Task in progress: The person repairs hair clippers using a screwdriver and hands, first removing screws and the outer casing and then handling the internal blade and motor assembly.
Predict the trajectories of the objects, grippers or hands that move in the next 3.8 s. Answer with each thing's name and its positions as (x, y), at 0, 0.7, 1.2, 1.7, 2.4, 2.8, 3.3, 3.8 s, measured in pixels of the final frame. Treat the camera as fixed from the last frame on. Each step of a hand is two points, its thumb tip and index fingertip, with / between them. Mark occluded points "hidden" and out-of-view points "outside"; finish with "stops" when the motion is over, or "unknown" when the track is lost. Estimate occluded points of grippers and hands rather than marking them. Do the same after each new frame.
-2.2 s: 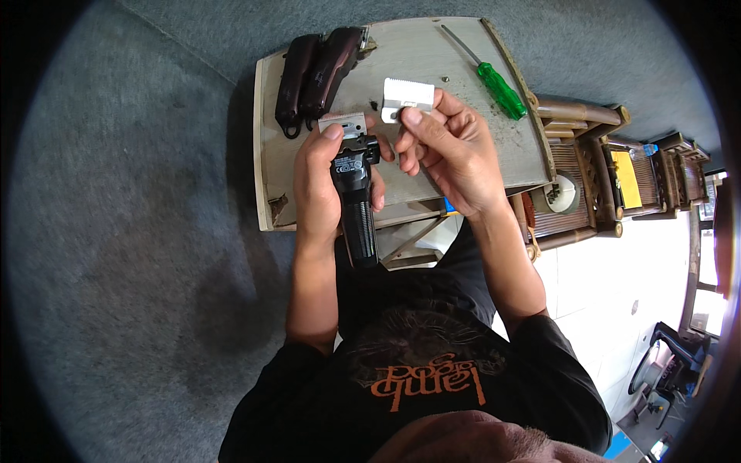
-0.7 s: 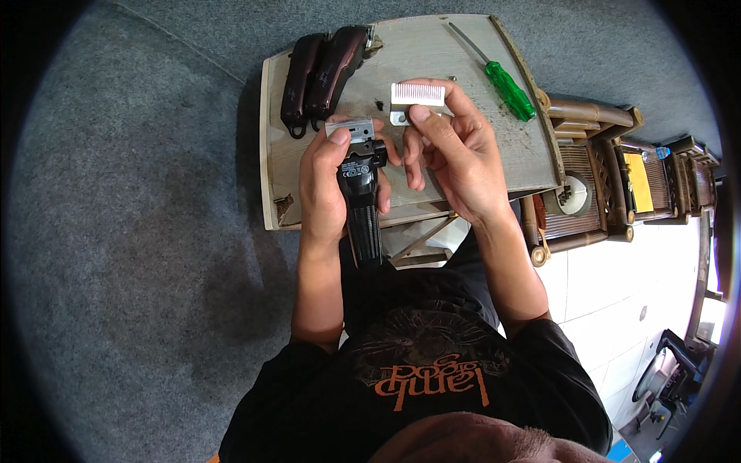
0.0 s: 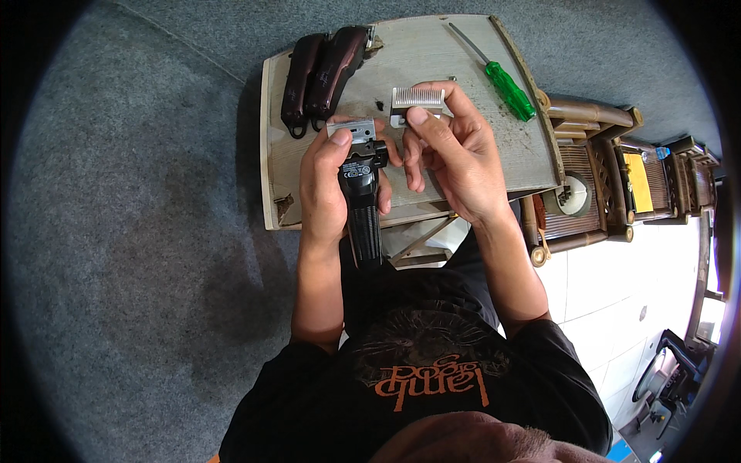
right hand: (417, 111)/(403, 100) (411, 117)/(396, 100) (408, 119)/(389, 107) (405, 122)/(387, 105) (403, 125)/(385, 105) stops

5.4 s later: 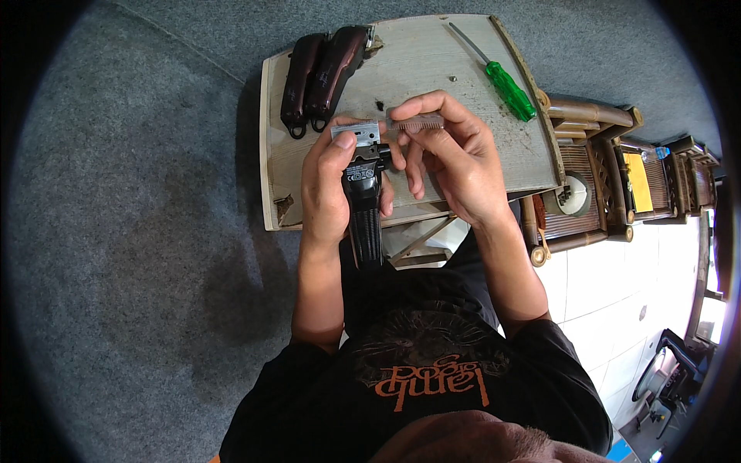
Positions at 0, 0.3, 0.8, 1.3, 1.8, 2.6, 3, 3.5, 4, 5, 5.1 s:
black hair clipper: (362, 191) (364, 191) (363, 190) (363, 190) (364, 191) (362, 192) (363, 190) (364, 188) (368, 191) (381, 195) (381, 195)
silver toothed clipper blade: (416, 122) (414, 120) (407, 114) (404, 114) (398, 114) (436, 95) (436, 118) (418, 123) (424, 120) (438, 140) (438, 141)
left hand: (342, 132)/(381, 133) (340, 131)/(384, 132) (341, 132)/(380, 132) (339, 130)/(384, 130) (343, 134)/(382, 133) (339, 132)/(386, 129) (340, 129)/(384, 128) (344, 131)/(381, 130) (355, 132)/(384, 135) (382, 149)/(393, 138) (382, 149)/(393, 139)
right hand: (412, 123)/(393, 115) (411, 128)/(395, 110) (407, 132)/(391, 88) (419, 138)/(390, 92) (404, 132)/(386, 94) (448, 94)/(421, 107) (445, 105)/(426, 117) (431, 110)/(421, 126) (433, 108)/(416, 115) (441, 125)/(422, 111) (438, 126)/(419, 114)

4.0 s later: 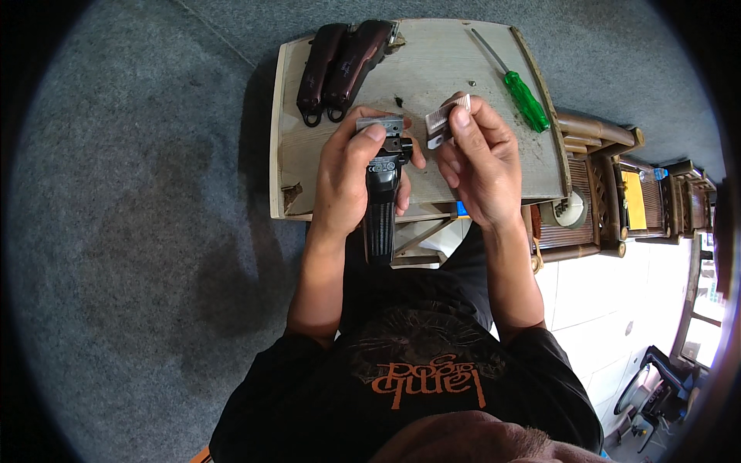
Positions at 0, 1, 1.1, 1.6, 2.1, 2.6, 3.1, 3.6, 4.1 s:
black hair clipper: (383, 185) (396, 190) (397, 191) (395, 192) (415, 185) (442, 214) (449, 220) stops
silver toothed clipper blade: (446, 120) (457, 142) (457, 142) (450, 164) (454, 199) hidden hidden hidden hidden
left hand: (378, 125)/(403, 131) (402, 144)/(412, 135) (403, 145)/(413, 136) (406, 145)/(411, 139) (436, 185)/(423, 153) (453, 222)/(442, 167) (458, 229)/(444, 167) (464, 236)/(438, 164) (465, 238)/(439, 166)
right hand: (456, 110)/(438, 115) (461, 127)/(444, 112) (458, 128)/(441, 114) (412, 146)/(412, 132) (436, 172)/(441, 153) (458, 209)/(471, 184) (467, 213)/(480, 186) (469, 212)/(482, 189) (466, 209)/(479, 184)

